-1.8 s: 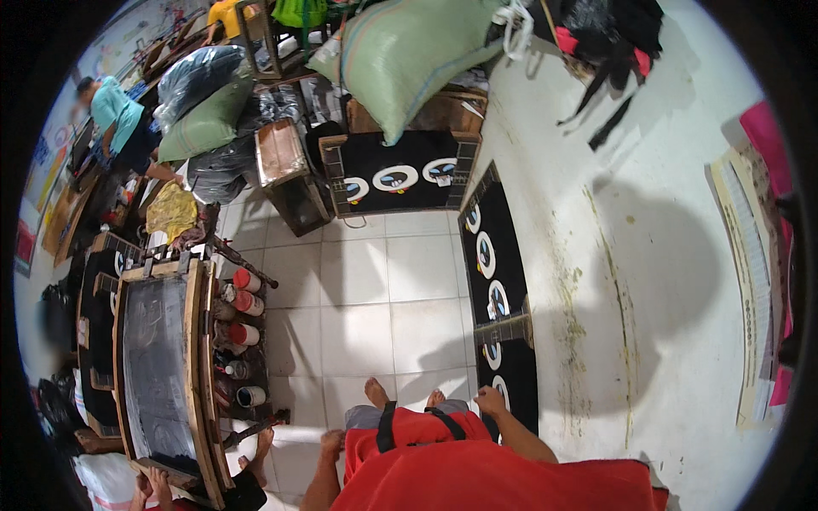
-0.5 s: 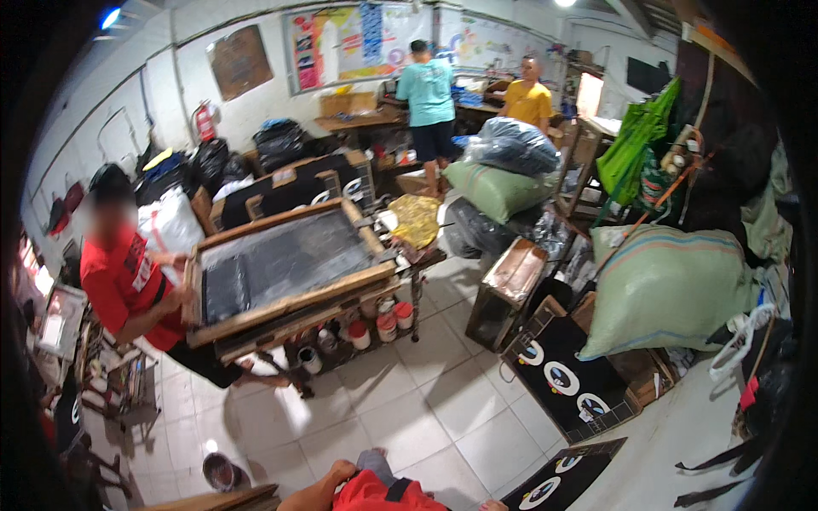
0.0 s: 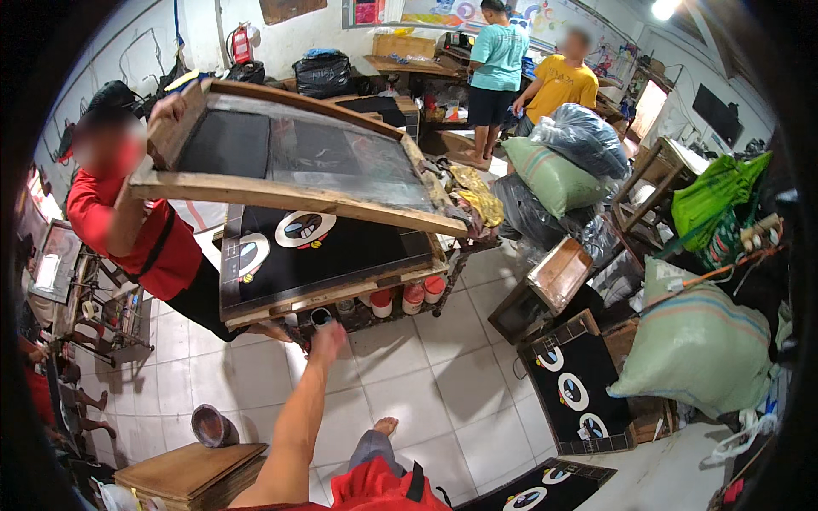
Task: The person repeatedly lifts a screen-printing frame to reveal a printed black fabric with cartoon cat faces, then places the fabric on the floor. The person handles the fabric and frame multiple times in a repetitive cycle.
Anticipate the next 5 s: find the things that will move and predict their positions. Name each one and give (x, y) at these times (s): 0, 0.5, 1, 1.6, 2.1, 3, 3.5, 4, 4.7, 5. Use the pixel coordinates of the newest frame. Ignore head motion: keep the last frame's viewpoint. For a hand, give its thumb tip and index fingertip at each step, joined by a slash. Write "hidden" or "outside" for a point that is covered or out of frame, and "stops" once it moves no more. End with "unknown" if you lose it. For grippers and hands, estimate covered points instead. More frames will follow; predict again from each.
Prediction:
board with black cat-print fabric: (322, 252) (323, 241) (318, 223) (351, 403) (439, 455) (573, 386) (585, 418) (589, 416) (596, 411) (604, 418)
left hand: (334, 323)/(336, 325) (318, 278)/(323, 285) (321, 267)/(319, 269) (318, 492)/(311, 496) outside/(364, 509) (409, 361)/(444, 374) (437, 367)/(467, 382) (449, 356)/(476, 376) (447, 345)/(473, 360) (449, 345)/(475, 360)
right hand: (471, 507)/(468, 510) (475, 472)/(477, 470) (488, 501)/(485, 500) (557, 436)/(558, 432) (619, 456)/(613, 452) unknown

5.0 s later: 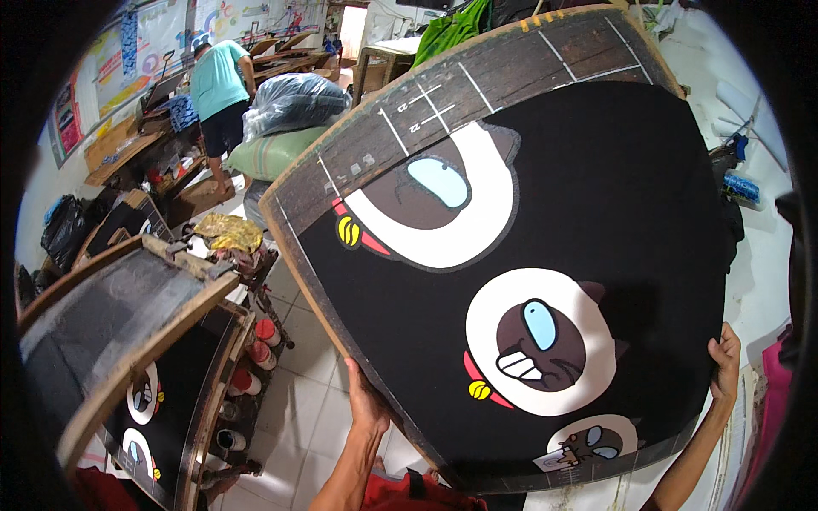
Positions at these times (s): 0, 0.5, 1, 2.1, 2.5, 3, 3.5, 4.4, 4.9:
board with black cat-print fabric: (537, 287) (542, 286) (542, 288) (565, 302) (517, 370) (511, 437) (535, 406) (538, 378) (537, 377)
left hand: (345, 361)/(375, 346) (349, 357)/(378, 346) (353, 356)/(382, 344) (385, 340)/(414, 334) (357, 415)/(355, 426) (291, 500)/(293, 507) (352, 491)/(351, 500) (342, 507)/outside (338, 503)/outside
right hand: (712, 340)/(708, 330) (715, 347)/(713, 339) (712, 350)/(709, 337) (722, 358)/(719, 345) (567, 382)/(579, 371) (535, 440)/(542, 435) (561, 401)/(566, 399) (554, 380)/(561, 378) (556, 383)/(563, 380)

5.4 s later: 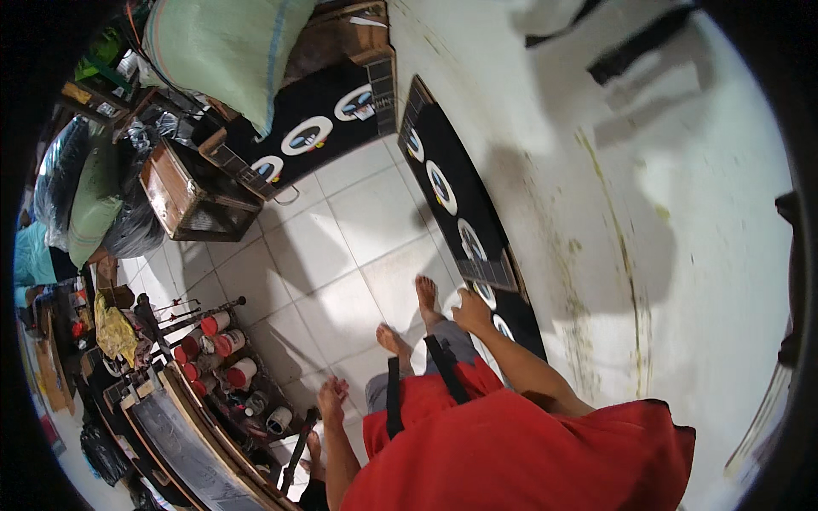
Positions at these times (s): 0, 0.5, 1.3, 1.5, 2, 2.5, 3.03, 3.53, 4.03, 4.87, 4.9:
board with black cat-print fabric: hidden hidden outside outside outside outside outside (327, 503) (358, 393) (320, 172) (326, 170)
left hand: (331, 377)/(337, 379) (331, 398)/(336, 399) (419, 429)/(416, 431) (414, 413)/(415, 415) (264, 454)/(265, 442) (252, 451)/(250, 443) (251, 471)/(255, 474) (413, 453)/(416, 457) (448, 410)/(441, 408) (286, 370)/(296, 338) (282, 369)/(294, 336)
right hand: (456, 308)/(462, 291) (484, 363)/(491, 361) (499, 344)/(503, 342) (493, 323)/(497, 324) (475, 290)/(475, 290) (401, 297)/(400, 293) (398, 273)/(398, 270) (315, 250)/(308, 244) (266, 214)/(246, 199) (510, 43)/(510, 25) (530, 51)/(531, 33)

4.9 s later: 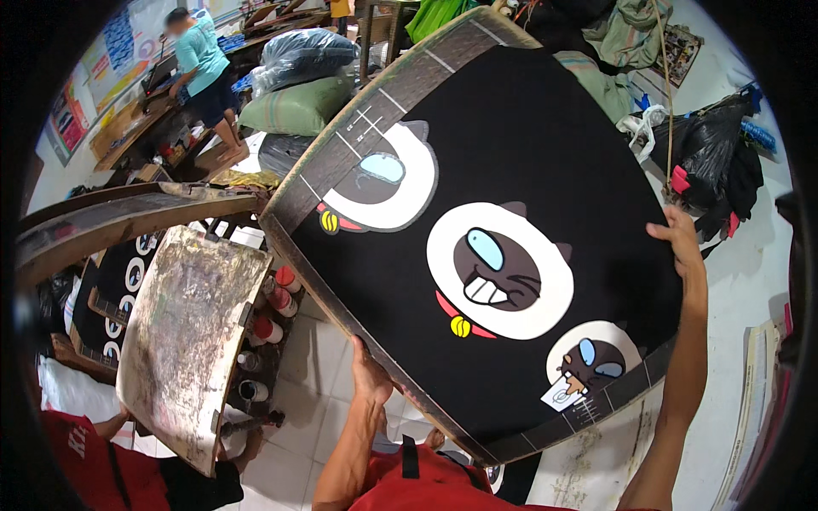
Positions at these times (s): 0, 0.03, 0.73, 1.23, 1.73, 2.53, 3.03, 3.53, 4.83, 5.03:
board with black cat-print fabric: (498, 243) (502, 244) (544, 223) (543, 213) (544, 213) (519, 297) (501, 412) (510, 450) (506, 469) (508, 467)
left hand: (358, 338)/(383, 329) (356, 335)/(384, 326) (372, 292)/(398, 290) (364, 284)/(389, 281) (368, 281)/(394, 280) (372, 317)/(370, 326) (313, 435)/(308, 445) (377, 421)/(369, 427) (354, 451)/(351, 458) (357, 447)/(354, 454)
right hand: (650, 226)/(653, 217) (657, 235)/(661, 225) (714, 286)/(707, 268) (712, 293)/(705, 270) (714, 299)/(706, 277) (578, 345)/(583, 340) (491, 425)/(494, 422) (498, 470)/(500, 471) (504, 489)/(505, 491) (505, 489)/(506, 490)

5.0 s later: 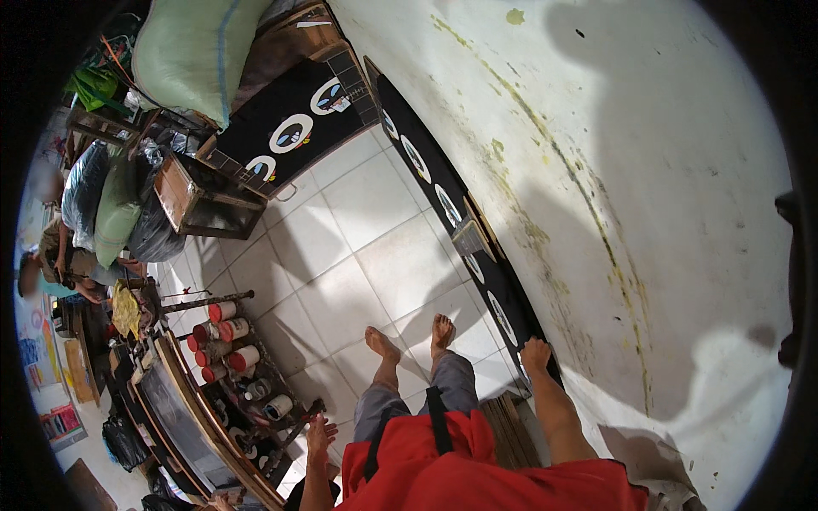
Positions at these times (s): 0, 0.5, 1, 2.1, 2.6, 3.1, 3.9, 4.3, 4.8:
board with black cat-print fabric: (509, 319) (511, 317) (536, 387) stops
left hand: (318, 416)/(329, 419) (321, 416)/(330, 420) (343, 413)/(354, 413) (315, 381)/(328, 380) (366, 374)/(378, 374) (282, 386)/(291, 384) (280, 394)/(288, 391) (280, 393)/(289, 390) (258, 407)/(264, 402)
right hand: (527, 345)/(531, 345) (530, 342)/(538, 341) (455, 299)/(459, 288) (373, 232)/(384, 231) (354, 211)/(353, 212) (325, 239)/(325, 239) (305, 248)/(306, 246) stops

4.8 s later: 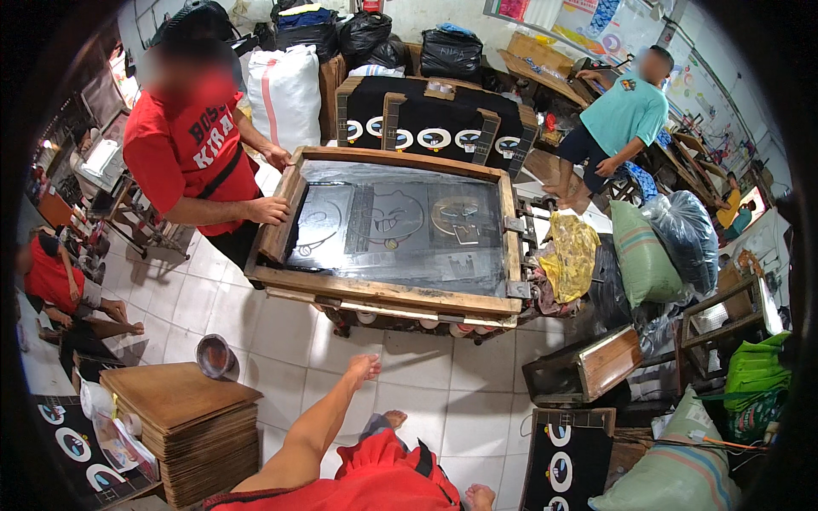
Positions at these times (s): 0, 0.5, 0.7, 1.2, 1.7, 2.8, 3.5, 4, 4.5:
left hand: (377, 356)/(376, 359) (367, 375)/(367, 379) (365, 387)/(364, 390) (354, 418)/(352, 421) (355, 419)/(353, 421) (351, 449)/(350, 457) stops

